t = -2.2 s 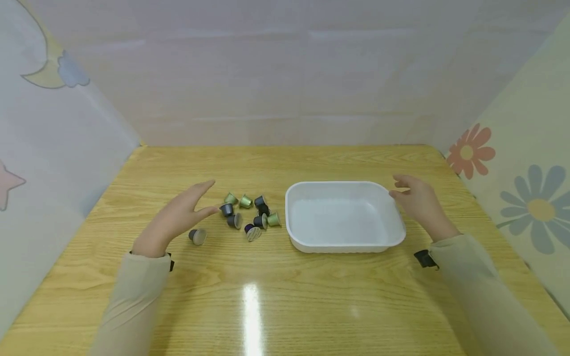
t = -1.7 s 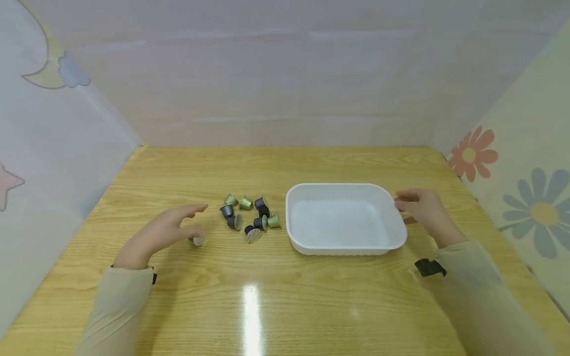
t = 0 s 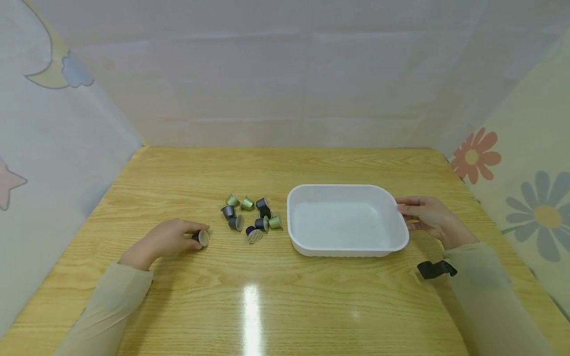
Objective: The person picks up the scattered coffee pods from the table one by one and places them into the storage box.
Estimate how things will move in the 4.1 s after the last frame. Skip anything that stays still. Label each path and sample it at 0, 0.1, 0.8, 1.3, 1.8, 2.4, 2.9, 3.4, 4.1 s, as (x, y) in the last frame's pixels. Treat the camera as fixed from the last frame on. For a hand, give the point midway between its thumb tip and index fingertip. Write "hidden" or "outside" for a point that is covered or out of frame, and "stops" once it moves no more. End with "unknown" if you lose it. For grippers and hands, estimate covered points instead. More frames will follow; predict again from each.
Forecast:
dark gray coffee pod: (201, 237) (202, 236) (209, 233) (222, 231) (232, 228) (250, 222) (274, 217) (292, 213) (308, 213)
left hand: (211, 238) (212, 236) (218, 232) (230, 230) (239, 228) (257, 223) (283, 218) (300, 214) (318, 215)

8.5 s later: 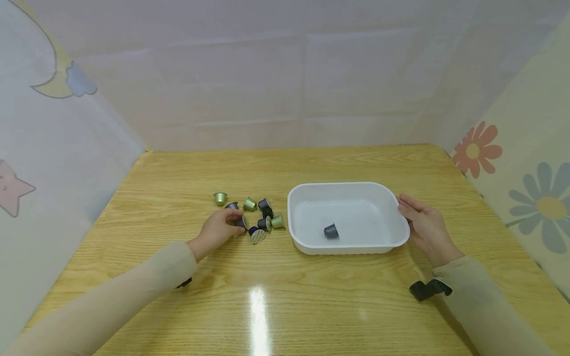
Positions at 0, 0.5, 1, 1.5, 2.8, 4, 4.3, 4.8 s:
dark gray coffee pod: (241, 222) (238, 221) (246, 216) (256, 213) (285, 208) (312, 200) (316, 201) (324, 203)
left hand: (248, 222) (246, 220) (252, 215) (261, 213) (292, 209) (320, 201) (324, 202) (332, 204)

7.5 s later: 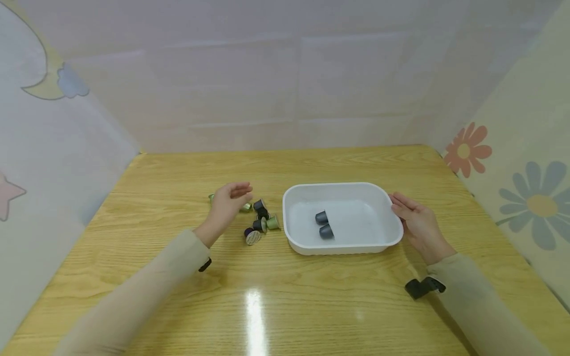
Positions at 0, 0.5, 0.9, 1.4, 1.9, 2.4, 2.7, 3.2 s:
left hand: (256, 190) (245, 191) (239, 195) (235, 200) (235, 207) (239, 209) (238, 209) (242, 206)

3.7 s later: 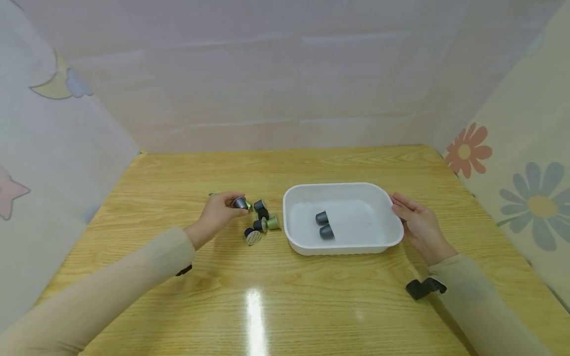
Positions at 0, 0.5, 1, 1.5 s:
dark gray coffee pod: (240, 203) (253, 203) (264, 204) (277, 202)
left hand: (250, 203) (263, 204) (275, 205) (289, 204)

